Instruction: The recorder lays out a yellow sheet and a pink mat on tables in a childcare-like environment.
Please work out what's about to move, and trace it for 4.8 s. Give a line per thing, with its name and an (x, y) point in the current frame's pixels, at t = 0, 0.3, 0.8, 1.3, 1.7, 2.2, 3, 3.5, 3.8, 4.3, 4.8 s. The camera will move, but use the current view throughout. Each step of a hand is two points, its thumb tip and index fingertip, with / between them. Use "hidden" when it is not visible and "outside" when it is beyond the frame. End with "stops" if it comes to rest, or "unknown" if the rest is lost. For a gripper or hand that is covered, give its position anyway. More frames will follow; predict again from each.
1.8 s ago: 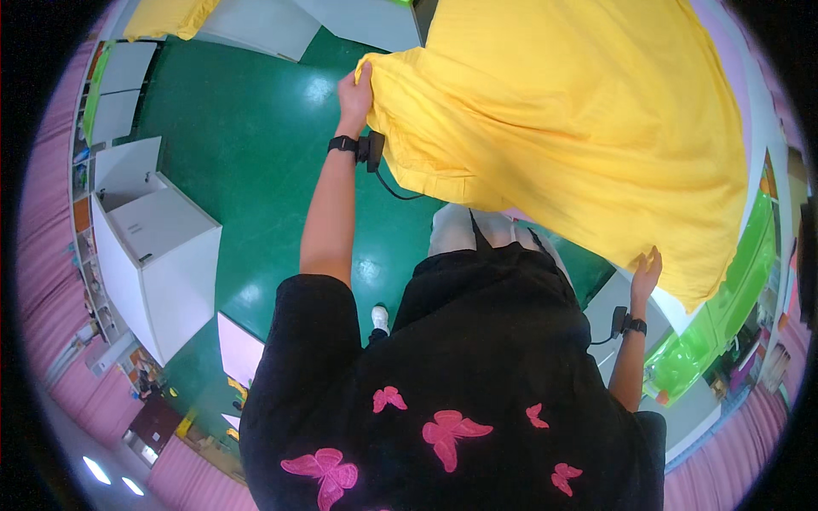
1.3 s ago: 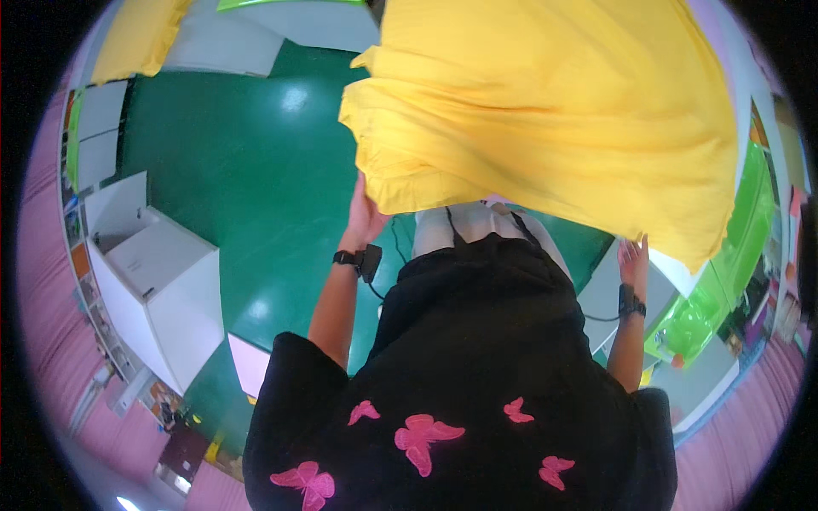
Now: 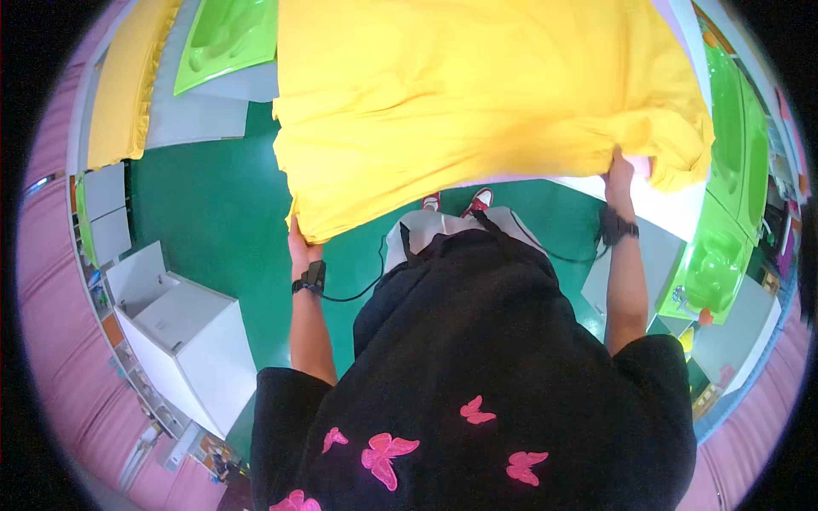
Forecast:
yellow ruffled sheet: (479, 83) (467, 95) (487, 87) (521, 79) (513, 62) (527, 42) (578, 17) (550, 60) (555, 64) (560, 65) (504, 75)
pink mat: (639, 166) outside stops
left hand: (294, 218)/(305, 207) (310, 217)/(319, 207) (295, 215)/(304, 206) (272, 218)/(282, 210) (283, 220)/(292, 217) (281, 157)/(297, 154) (241, 158)/(253, 149) (292, 224)/(300, 216) (292, 224)/(299, 224) (287, 219)/(294, 222) (288, 232)/(291, 238)
right hand: (615, 146)/(605, 147) (633, 190)/(625, 189) (663, 180)/(649, 161) (703, 233)/(695, 218) (683, 200)/(677, 207) (665, 183)/(662, 183) (728, 148)/(723, 144) (713, 163)/(705, 157) (703, 169)/(700, 173) (699, 188)/(700, 190) (689, 189)/(699, 192)

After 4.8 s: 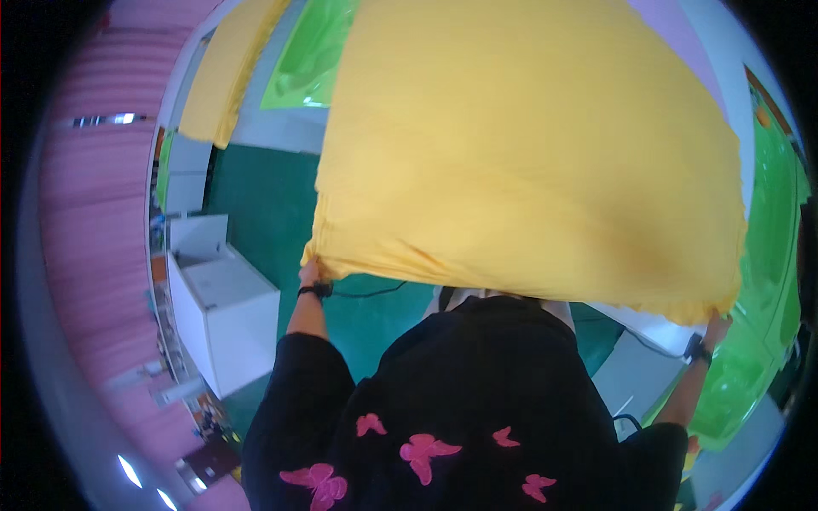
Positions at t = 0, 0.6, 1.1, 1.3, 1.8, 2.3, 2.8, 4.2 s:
yellow ruffled sheet: (524, 160) (476, 154) (481, 145) (478, 152) (500, 140) (530, 129) (553, 128) (499, 115)
pink mat: (677, 38) (677, 38) (677, 38) (677, 38) (677, 38) outside (669, 8) (712, 178)
left hand: (317, 252)/(319, 258) (326, 231)/(331, 227) (344, 224)/(350, 221) (334, 206)/(341, 203) (360, 202)/(363, 203) (352, 242)/(363, 241) (356, 240)/(368, 238) (399, 136)/(384, 116)
right hand: (716, 306)/(727, 311) (661, 264)/(679, 255) (661, 268)/(679, 254) (660, 272)/(680, 257) (665, 273)/(685, 259) (698, 289)/(717, 295) (718, 269)/(732, 287) (570, 303)/(574, 304)

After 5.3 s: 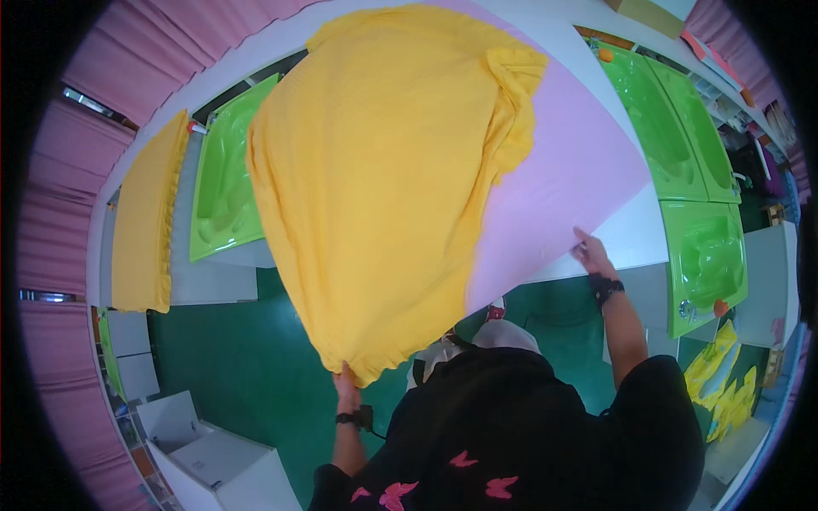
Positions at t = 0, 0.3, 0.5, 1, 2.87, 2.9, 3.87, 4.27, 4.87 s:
yellow ruffled sheet: (383, 179) (387, 173) (382, 167) (400, 146) (437, 173) (430, 177) (395, 204) (385, 212) (411, 179)
pink mat: (556, 185) (537, 239) (512, 20) (512, 20) (512, 20) (512, 20) (512, 20) (512, 20) (500, 18)
left hand: (343, 360)/(342, 359) (279, 348)/(269, 350) (287, 326)/(271, 333) (350, 335)/(329, 332) (299, 366)/(302, 370) (298, 369)/(301, 374) (260, 327)/(259, 332) (254, 320)/(254, 321) (317, 323)/(318, 322)
right hand: (576, 229)/(574, 234) (571, 312)/(565, 318) (580, 210)/(576, 215) (495, 142)/(499, 146) (638, 289)/(631, 288) (638, 288)/(629, 288) (632, 263)/(626, 262) (630, 272)/(629, 272) (630, 254)/(638, 261)

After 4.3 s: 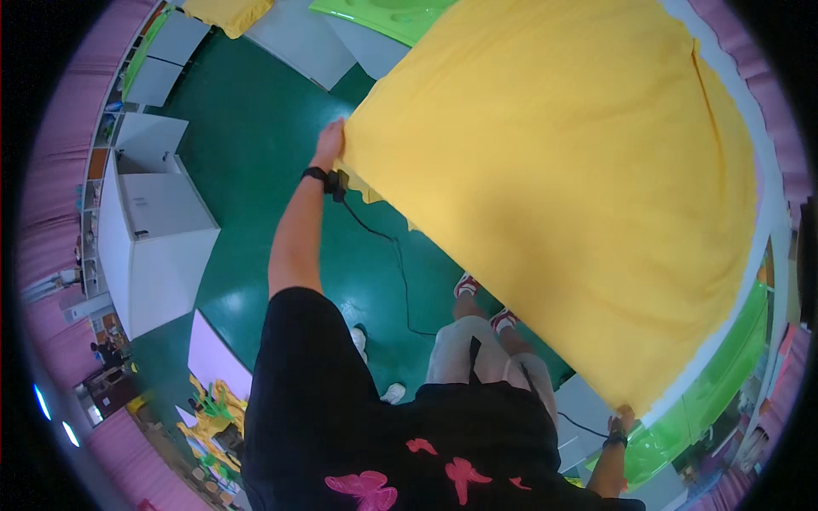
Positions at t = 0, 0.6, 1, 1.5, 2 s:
yellow ruffled sheet: (569, 179) (614, 187) (646, 225) (646, 232) (643, 216)
pink mat: (759, 185) (772, 208) (775, 280) (755, 349) (739, 360)
left hand: (343, 124)/(340, 123) (423, 201)/(418, 195) (456, 139)/(443, 140) (549, 251)/(555, 220) (521, 231)/(520, 201)
right hand: (619, 408)/(618, 407) (633, 399)/(630, 408) (598, 415)/(597, 410) (640, 382)/(636, 386) (588, 367)/(582, 366)

